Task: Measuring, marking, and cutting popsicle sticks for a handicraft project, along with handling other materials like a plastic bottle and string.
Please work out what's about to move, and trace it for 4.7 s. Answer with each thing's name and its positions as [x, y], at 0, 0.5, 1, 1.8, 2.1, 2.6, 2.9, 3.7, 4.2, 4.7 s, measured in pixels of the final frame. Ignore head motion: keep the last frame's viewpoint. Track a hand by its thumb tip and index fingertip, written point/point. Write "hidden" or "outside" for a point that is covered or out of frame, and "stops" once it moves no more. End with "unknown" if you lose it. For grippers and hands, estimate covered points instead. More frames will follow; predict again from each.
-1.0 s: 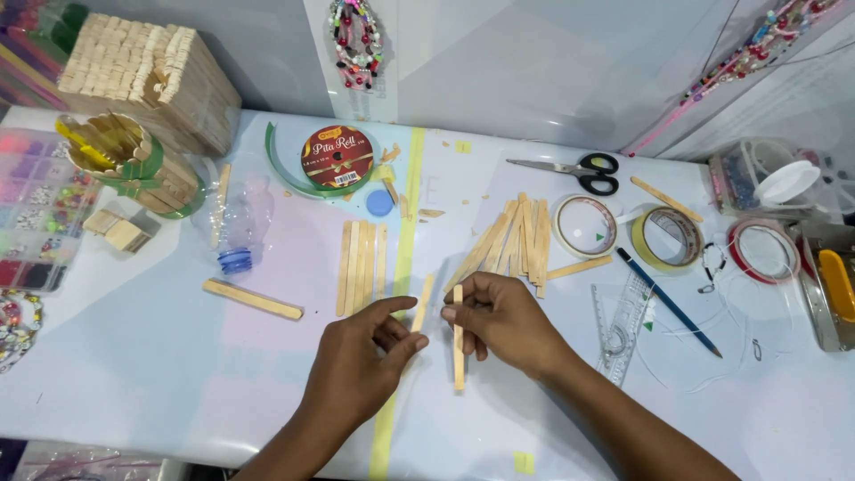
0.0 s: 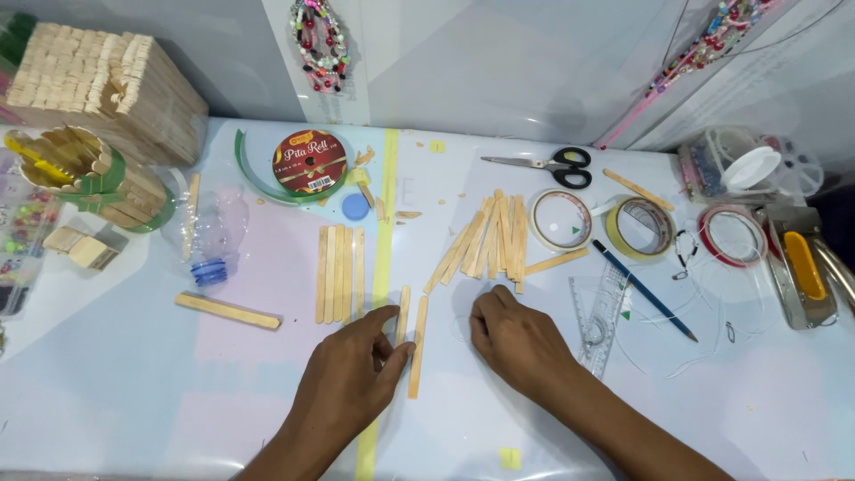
wooden popsicle stick: [453, 253] [453, 253] [453, 253] [453, 253] [442, 264] [444, 246] [466, 326] [440, 337] stops
left hand: [407, 350]/[399, 312] [400, 347]/[396, 313] [392, 346]/[405, 319] [429, 287]/[434, 277] [408, 274]/[418, 268] [383, 311]/[391, 298] [388, 326]/[396, 311] [416, 360]/[421, 337] [416, 358]/[421, 330] [420, 355]/[424, 330]
right hand: [479, 320]/[486, 325] [485, 350]/[480, 350] [522, 347]/[518, 346] [508, 274]/[498, 262] [460, 266]/[449, 259] [458, 241]/[457, 244] [475, 317]/[472, 322] [462, 311]/[444, 309] [464, 319]/[453, 313] [466, 375]/[470, 316]

